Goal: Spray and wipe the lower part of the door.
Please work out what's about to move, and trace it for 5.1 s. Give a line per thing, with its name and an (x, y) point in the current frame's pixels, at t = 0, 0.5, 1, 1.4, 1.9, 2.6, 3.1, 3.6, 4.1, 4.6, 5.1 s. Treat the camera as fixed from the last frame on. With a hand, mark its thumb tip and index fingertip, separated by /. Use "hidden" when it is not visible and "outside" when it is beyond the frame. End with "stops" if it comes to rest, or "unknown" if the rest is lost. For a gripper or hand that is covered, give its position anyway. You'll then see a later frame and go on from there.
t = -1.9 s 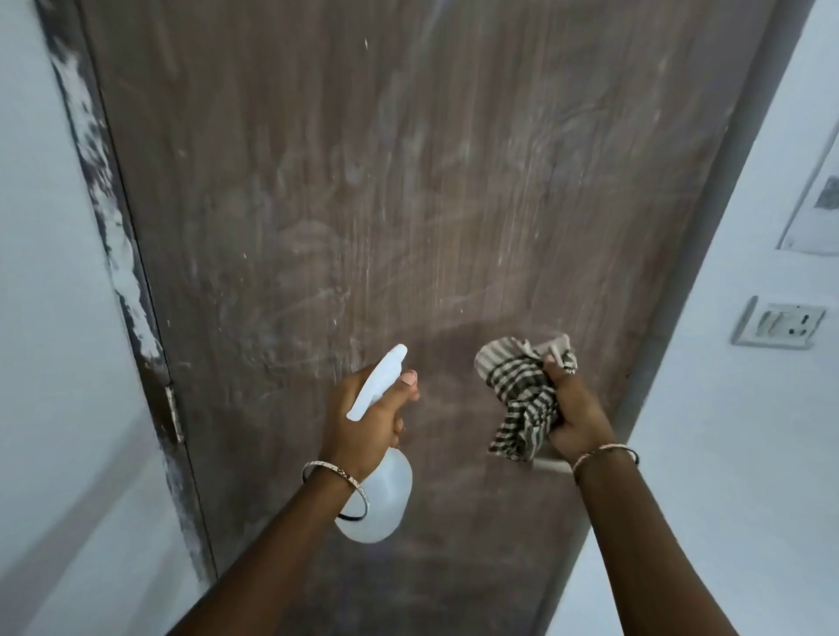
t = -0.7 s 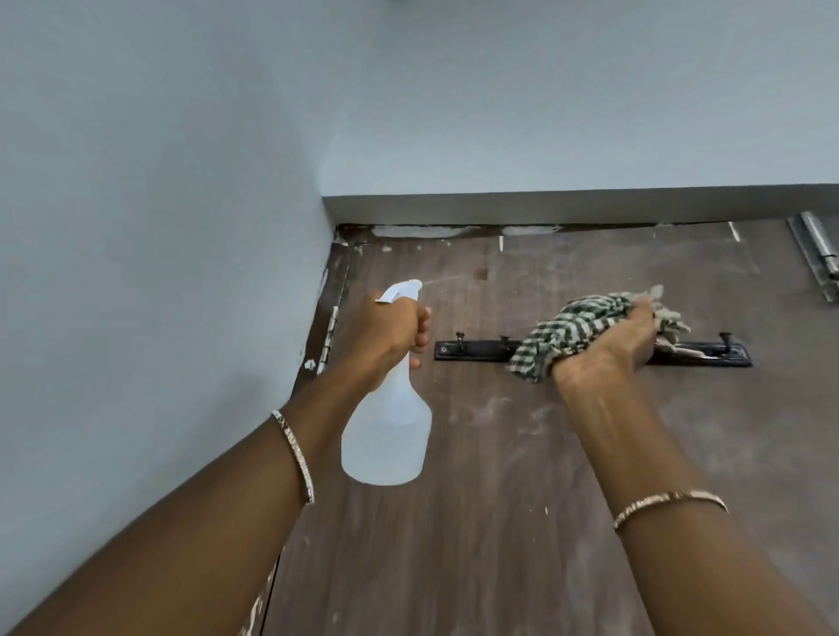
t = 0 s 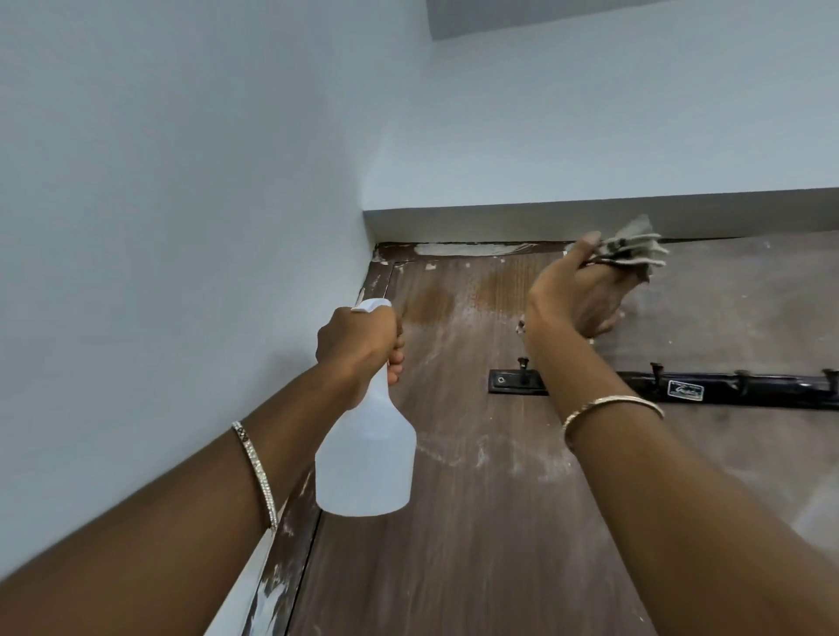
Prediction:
translucent white spray bottle: (368, 433) (351, 413) (354, 403) (329, 408) (324, 415) (324, 406) (326, 411) (328, 421) (343, 416) (460, 423) (554, 440)
checkered cleaning cloth: (627, 252) (444, 293) (443, 281) (486, 269) (520, 273) (546, 276) (520, 280) (417, 287) (612, 288) (616, 288) (806, 291)
left hand: (390, 331)/(401, 340) (382, 313)/(394, 320) (378, 303)/(389, 316) (352, 323)/(359, 326) (356, 328)/(364, 334) (348, 321)/(356, 320) (354, 329)/(360, 321) (353, 331)/(369, 330) (380, 324)/(396, 314) (498, 316)/(517, 324) (606, 330)/(612, 344)
right hand: (599, 240)/(625, 255) (382, 328)/(386, 283) (395, 284)/(410, 252) (436, 265)/(450, 242) (466, 265)/(489, 245) (497, 268)/(521, 249) (474, 276)/(488, 254) (370, 307)/(372, 279) (564, 278)/(590, 255) (563, 289)/(570, 259) (737, 285)/(752, 261)

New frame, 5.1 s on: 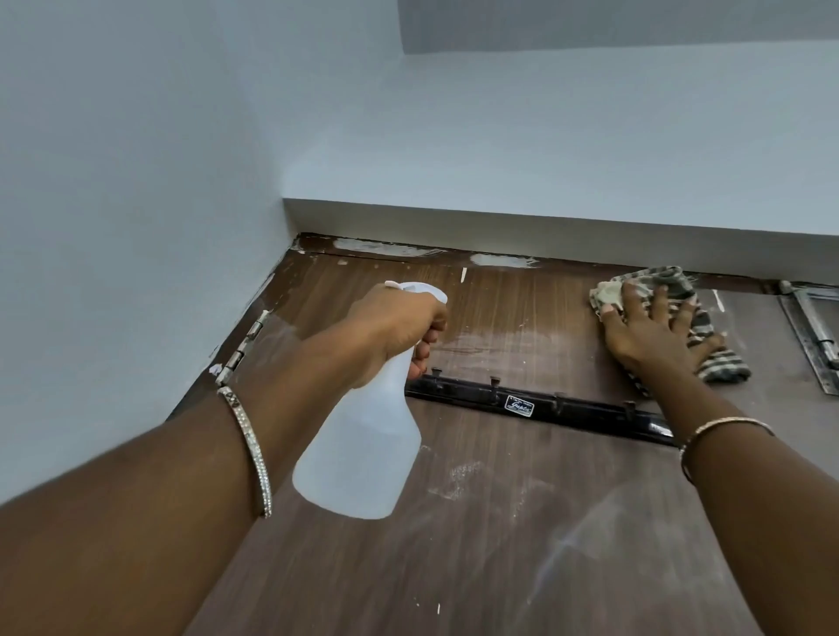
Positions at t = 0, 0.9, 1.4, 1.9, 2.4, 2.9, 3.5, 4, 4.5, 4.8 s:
translucent white spray bottle: (366, 425) (344, 428) (325, 429) (322, 428) (385, 428) (520, 451) (622, 486) (627, 478) (657, 494) (678, 510)
checkered cleaning cloth: (666, 320) (607, 298) (441, 303) (541, 297) (619, 307) (611, 311) (748, 338) (786, 340) (795, 354) (772, 300)
left hand: (438, 326)/(435, 339) (404, 331)/(409, 348) (384, 332)/(389, 349) (378, 328)/(383, 347) (438, 331)/(445, 346) (571, 340)/(582, 353) (676, 366)/(689, 380) (674, 365)/(686, 378) (705, 374)/(717, 389) (727, 387)/(743, 403)
right hand: (607, 307)/(629, 287) (555, 295)/(570, 270) (394, 316)/(398, 285) (484, 283)/(508, 262) (569, 301)/(588, 273) (582, 331)/(572, 299) (704, 348)/(715, 312) (714, 349)/(755, 316) (729, 366)/(751, 330) (715, 298)/(745, 277)

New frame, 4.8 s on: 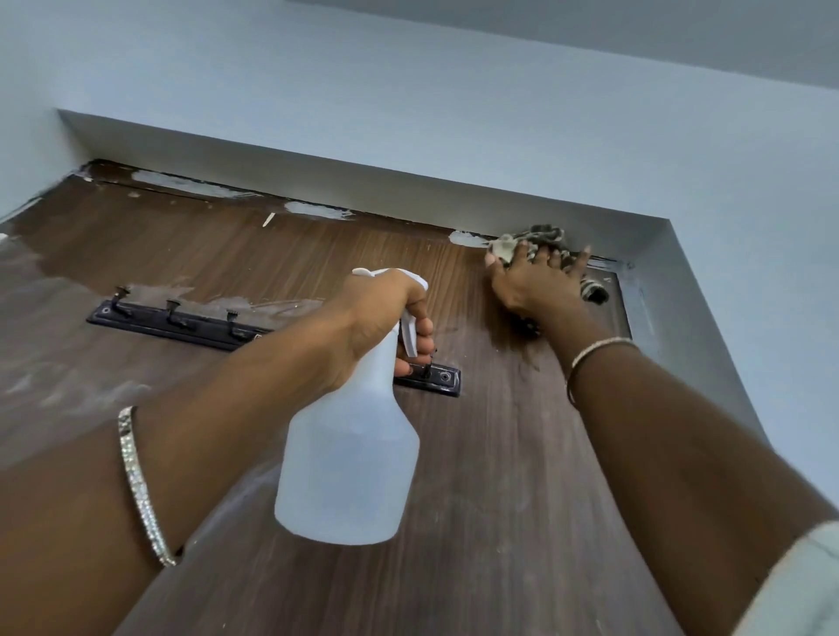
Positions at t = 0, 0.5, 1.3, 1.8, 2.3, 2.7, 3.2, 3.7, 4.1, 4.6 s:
translucent white spray bottle: (353, 435) (377, 447) (382, 488) (409, 478) (410, 484) (392, 543) (319, 575) (354, 565) (335, 599) (327, 599)
checkered cleaning cloth: (543, 262) (570, 368) (640, 380) (601, 280) (605, 289) (619, 388) (562, 390) (524, 320) (602, 396) (572, 456)
left hand: (420, 314)/(433, 330) (436, 310)/(451, 334) (451, 347)/(468, 367) (472, 342)/(490, 364) (476, 346)/(493, 369) (468, 381)/(485, 409) (429, 394)/(435, 416) (455, 391)/(465, 416) (436, 416)/(450, 442) (426, 418)/(441, 443)
right hand: (492, 256)/(529, 242) (517, 381)/(529, 341) (583, 365)/(601, 340) (599, 292)/(591, 285) (601, 294)/(591, 277) (597, 418)/(581, 383) (521, 398)/(520, 355) (485, 328)/(489, 292) (563, 400)/(563, 352) (527, 469)/(526, 408)

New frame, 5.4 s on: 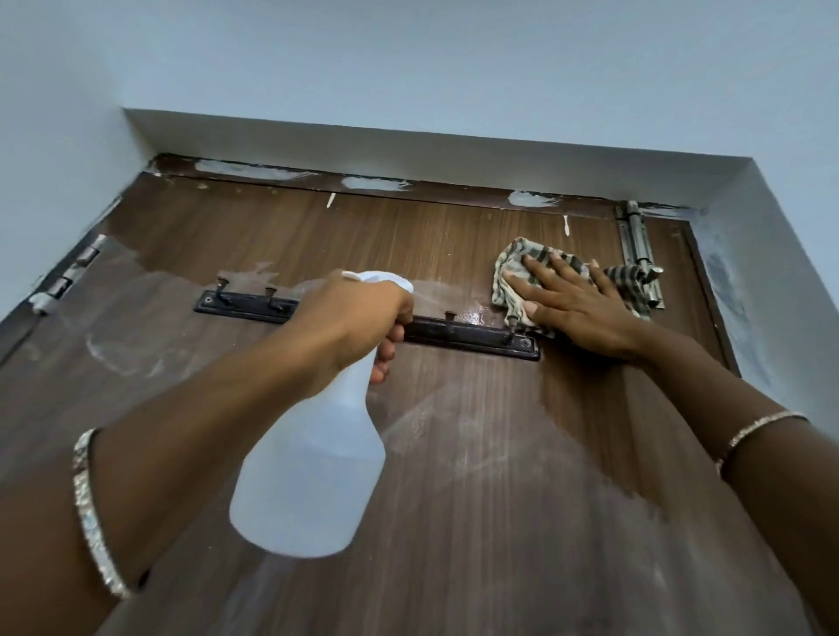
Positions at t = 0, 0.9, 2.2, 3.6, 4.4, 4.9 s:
translucent white spray bottle: (317, 446) (179, 413) (49, 426) outside outside outside
checkered cleaning cloth: (564, 283) (470, 275) (350, 267) (231, 251) (121, 278) (128, 274)
left hand: (406, 316)/(404, 338) (268, 291)/(266, 314) (149, 293)/(146, 319) (15, 294)/(18, 319) outside outside
right hand: (522, 299)/(507, 270) (442, 290)/(418, 263) (353, 303)/(312, 287) (218, 284)/(194, 266) (50, 285)/(83, 247) (75, 281)/(94, 238)

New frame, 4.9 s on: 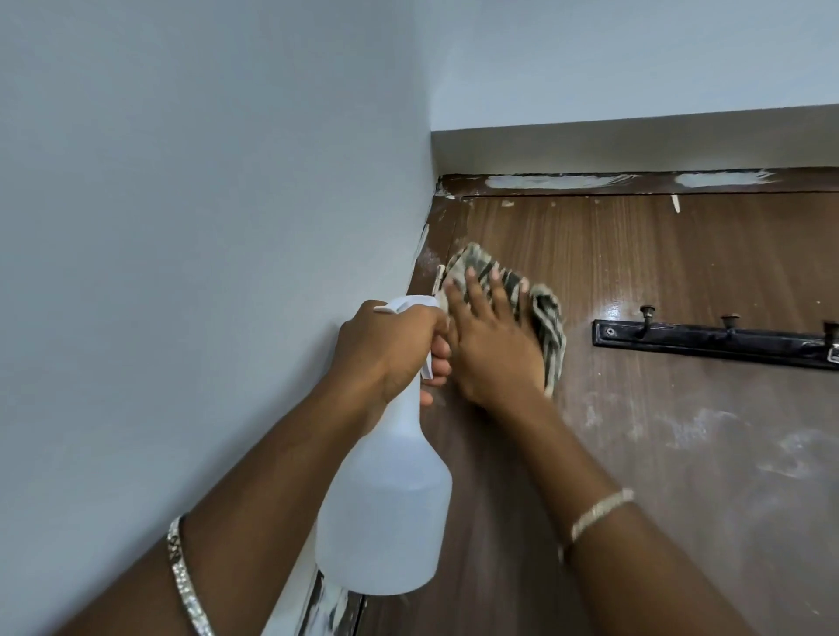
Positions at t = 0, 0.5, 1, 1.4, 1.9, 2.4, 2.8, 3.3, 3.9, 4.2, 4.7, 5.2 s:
translucent white spray bottle: (388, 475) (390, 493) (406, 508) (412, 511) (449, 596) (533, 635) outside outside outside outside outside outside
checkered cleaning cloth: (501, 307) (524, 284) (558, 288) (588, 436) (610, 389) (668, 396) (742, 420) outside outside outside outside outside
left hand: (439, 322)/(452, 350) (443, 335)/(455, 363) (457, 347)/(469, 374) (473, 344)/(486, 366) (503, 392)/(520, 420) (571, 399)/(597, 431) (649, 414)/(672, 449) (762, 466)/(792, 509) outside outside outside outside
right hand: (451, 317)/(457, 270) (481, 286)/(491, 248) (512, 284)/(535, 248) (533, 457)/(535, 395) (570, 408)/(548, 358) (618, 411)/(609, 357) (676, 430)/(657, 373) outside outside outside outside outside

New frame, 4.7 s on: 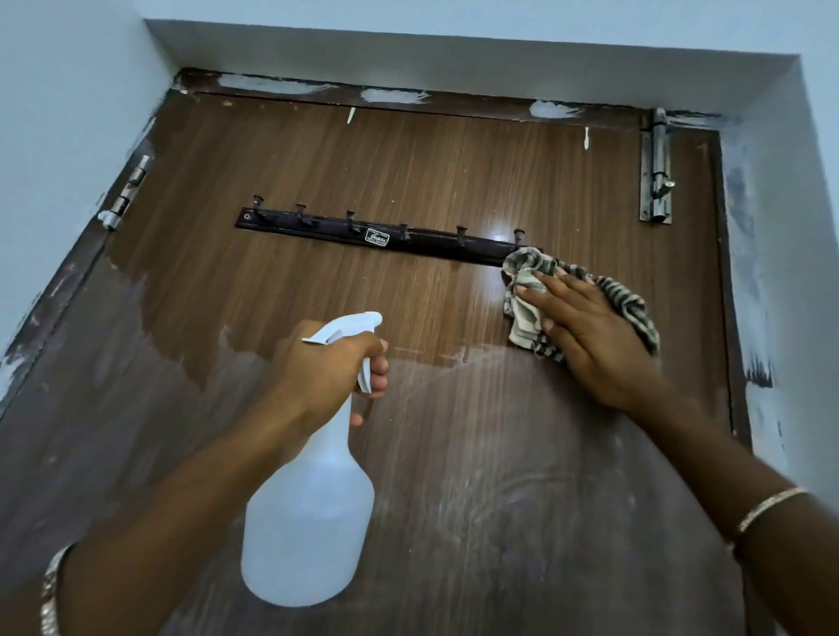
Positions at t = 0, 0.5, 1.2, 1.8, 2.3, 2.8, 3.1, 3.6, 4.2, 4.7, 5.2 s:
translucent white spray bottle: (313, 488) (341, 500) (418, 510) (456, 545) (479, 567) outside (445, 612) (395, 629) (365, 614) (327, 629) outside
checkered cleaning cloth: (574, 307) (591, 237) (594, 298) (690, 379) (694, 295) (704, 450) (694, 349) (609, 377) (586, 367) (535, 419) (456, 456)
left hand: (376, 337)/(385, 360) (405, 338)/(415, 361) (468, 351)/(482, 378) (507, 385)/(520, 404) (540, 411)/(549, 435) (548, 448)/(554, 471) (506, 439)/(518, 471) (453, 444)/(466, 463) (429, 445)/(440, 467) (399, 452)/(407, 468) (368, 465)/(382, 480)
right hand: (548, 320)/(523, 290) (557, 237)/(560, 203) (555, 300)/(561, 256) (639, 373)/(653, 324) (650, 295)/(656, 255) (650, 449)/(660, 394) (652, 345)/(655, 303) (561, 386)/(562, 337) (545, 385)/(538, 334) (495, 445)/(488, 388) (415, 495)/(399, 436)

